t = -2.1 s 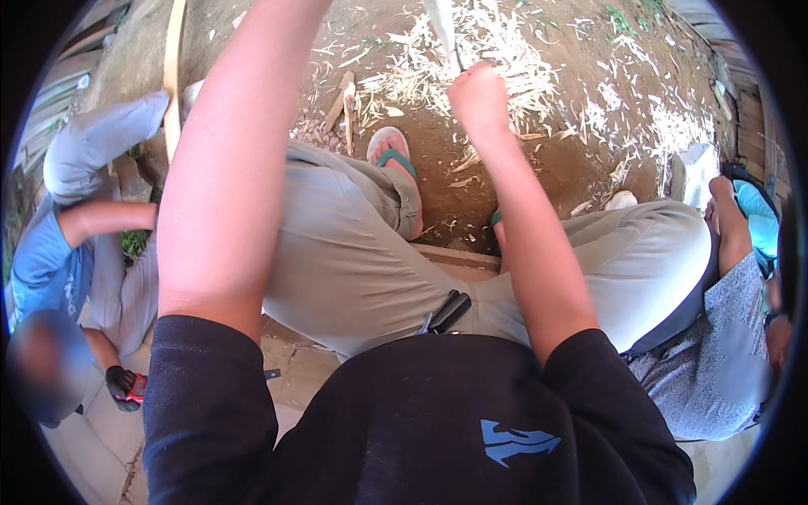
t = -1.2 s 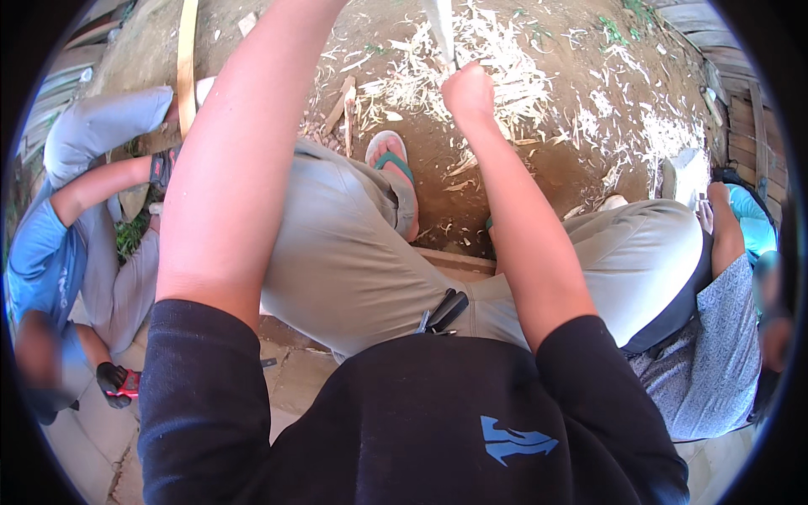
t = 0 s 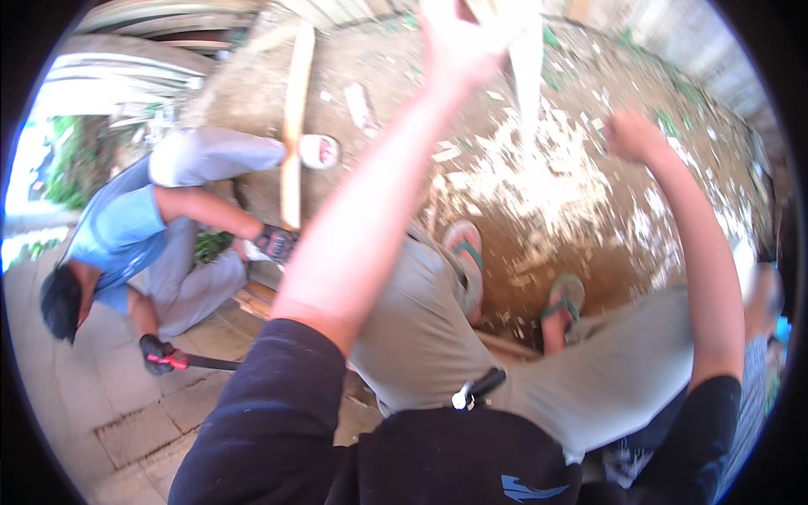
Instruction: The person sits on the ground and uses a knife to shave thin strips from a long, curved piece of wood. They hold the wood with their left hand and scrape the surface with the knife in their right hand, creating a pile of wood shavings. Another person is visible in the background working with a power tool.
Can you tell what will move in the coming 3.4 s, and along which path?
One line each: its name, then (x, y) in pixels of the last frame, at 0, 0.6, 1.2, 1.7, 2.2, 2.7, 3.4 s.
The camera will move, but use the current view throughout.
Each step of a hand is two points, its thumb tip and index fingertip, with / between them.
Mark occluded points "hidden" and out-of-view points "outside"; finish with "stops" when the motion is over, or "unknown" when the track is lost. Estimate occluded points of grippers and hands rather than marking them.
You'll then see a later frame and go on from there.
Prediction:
long pointed wooden stake: (525, 44) outside outside outside outside outside (513, 86)
small carving knife: (557, 173) (576, 163) (576, 158) (570, 157) (572, 162) (577, 161) (558, 165)
left hand: (526, 10)/outside (504, 8)/(489, 11) (525, 16)/(506, 16) (521, 15)/(508, 20) (549, 20)/(531, 20) (551, 25)/(519, 3) (561, 9)/outside
right hand: (615, 135)/(617, 135) (588, 155)/(592, 143) (590, 148)/(595, 139) (592, 152)/(597, 142) (593, 155)/(598, 144) (596, 151)/(599, 143) (574, 159)/(584, 151)

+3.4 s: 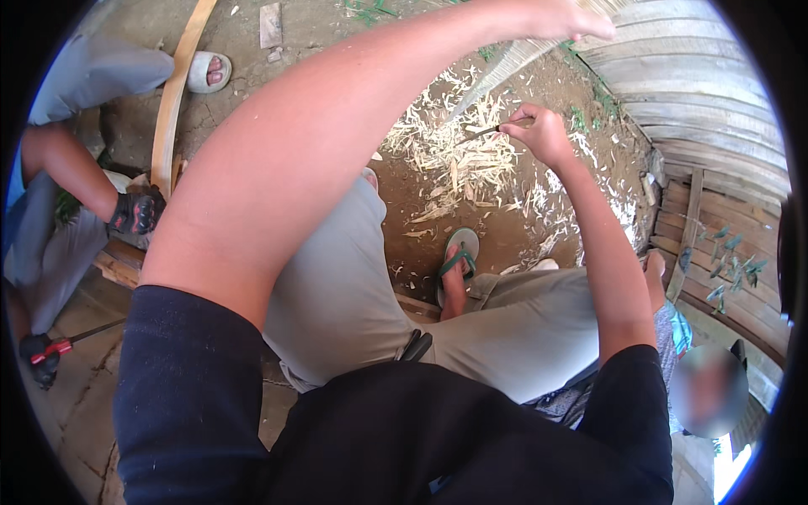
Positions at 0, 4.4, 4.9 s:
long pointed wooden stake: (520, 53) (522, 40) (476, 182)
small carving knife: (490, 130) (475, 160) (447, 142)
right hand: (509, 129)/(519, 124) (474, 155)/(468, 154) (451, 162)/(444, 173)

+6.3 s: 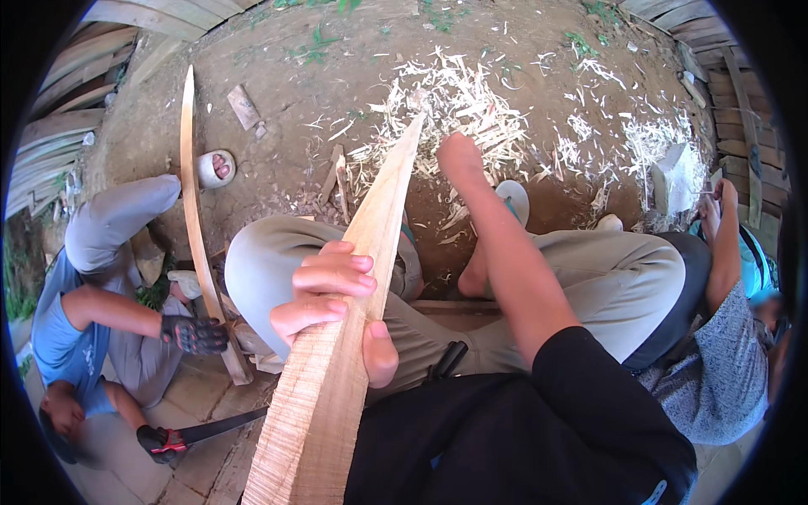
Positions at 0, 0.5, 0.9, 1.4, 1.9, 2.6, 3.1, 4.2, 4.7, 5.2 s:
long pointed wooden stake: (347, 316) (337, 325) (331, 333) (330, 333) (327, 334) (326, 328) (360, 361) (384, 314) (390, 309) (332, 372)
left hand: (389, 323)/(330, 309) (376, 326)/(322, 310) (375, 317)/(320, 305) (374, 320)/(316, 306) (375, 321)/(316, 306) (370, 313)/(310, 300) (398, 298)/(367, 284) (389, 291)/(405, 254) (405, 281)/(401, 260) (396, 319)/(342, 310)
right hand: (449, 147)/(451, 150) (443, 147)/(445, 148) (444, 153)/(446, 154) (449, 149)/(455, 149) (449, 150)/(455, 146) (441, 141)/(445, 142) (462, 138)/(467, 137) (466, 135)/(469, 129) (468, 119)/(479, 112) (457, 97)/(459, 95)

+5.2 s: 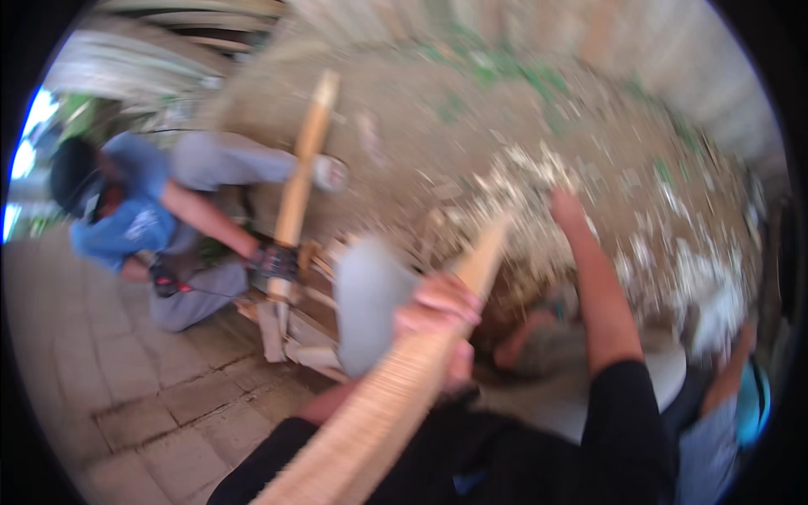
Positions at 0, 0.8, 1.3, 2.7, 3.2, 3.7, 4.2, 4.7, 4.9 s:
long pointed wooden stake: (417, 360) (420, 366) (417, 383) (394, 425) (393, 425) (397, 402) (400, 394) stops
small carving knife: hidden (538, 192) (588, 238) (535, 273) (550, 281) (528, 279) (524, 264) (517, 268) (528, 261)
left hand: (472, 342)/(448, 320) (439, 377)/(425, 351) (435, 393)/(425, 369) (424, 428)/(402, 414) (422, 428)/(405, 411) (432, 418)/(405, 388) (426, 410)/(404, 378) stops
right hand: (548, 203)/(550, 202) (546, 216)/(548, 208) (570, 247)/(576, 247) (537, 288)/(544, 283) (552, 295)/(559, 291) (522, 294)/(527, 295) (524, 283)/(529, 276) (519, 284)/(523, 283) (530, 280)/(534, 273)

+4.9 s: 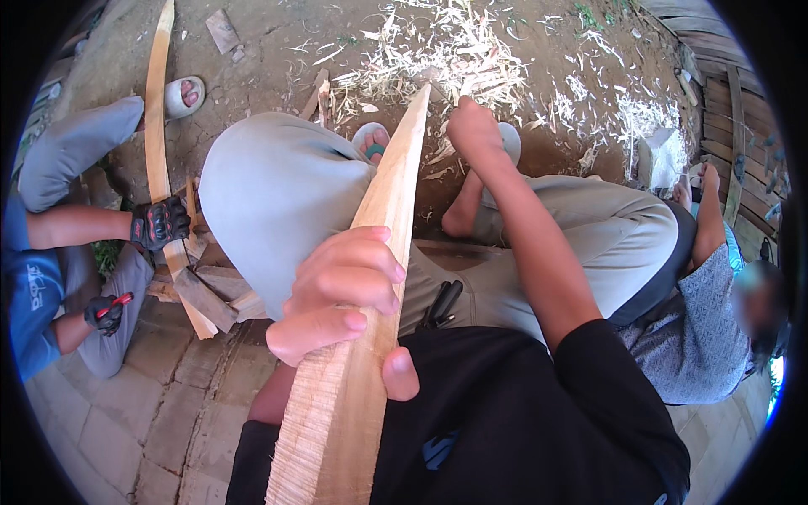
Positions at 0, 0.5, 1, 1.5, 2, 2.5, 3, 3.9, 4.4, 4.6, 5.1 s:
long pointed wooden stake: (353, 347) (355, 353) (358, 348) (351, 348) (349, 345) (339, 345) (334, 344) (338, 339) (328, 335) stops
left hand: (410, 352)/(350, 323) (426, 348)/(349, 330) (412, 362)/(354, 327) (410, 363)/(348, 325) (405, 355)/(345, 320) (403, 353)/(335, 318) (403, 354)/(331, 317) (416, 335)/(335, 314) (395, 347)/(322, 310) (384, 338)/(312, 301) (389, 341)/(318, 312)

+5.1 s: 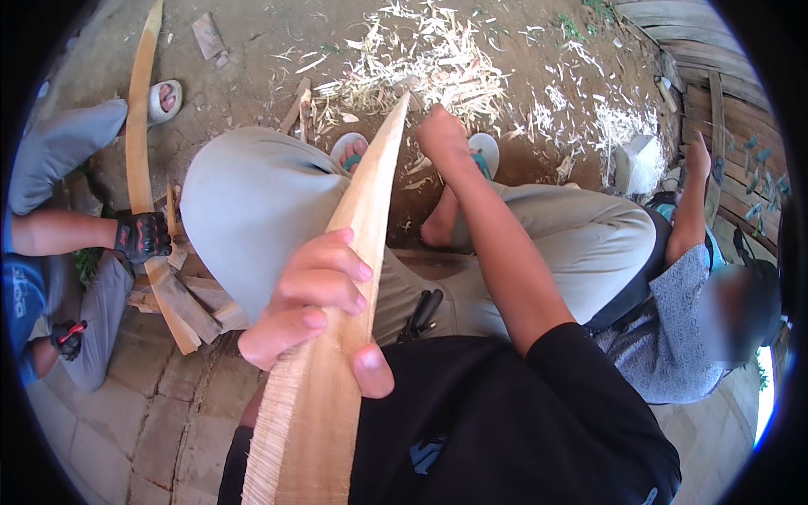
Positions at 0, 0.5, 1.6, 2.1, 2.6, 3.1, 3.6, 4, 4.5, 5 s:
small carving knife: (424, 107) (435, 112) (433, 110) (437, 117) (417, 102) (437, 115) (441, 117) (438, 115) (435, 105) (430, 108)
left hand: (379, 349)/(313, 321) (401, 333)/(323, 312) (385, 356)/(305, 314) (386, 356)/(310, 317) (375, 348)/(307, 314) (381, 346)/(317, 320) (387, 351)/(321, 318) (387, 352)/(319, 315) (388, 351)/(320, 314) (385, 346)/(318, 312)
right hand: (432, 128)/(435, 122) (441, 130)/(443, 125) (444, 120)/(446, 115) (451, 126)/(455, 127) (433, 123)/(437, 121) (450, 133)/(452, 127) (446, 141)/(453, 136) (446, 131)/(449, 128) (441, 114)/(444, 113) (436, 122)/(441, 120)

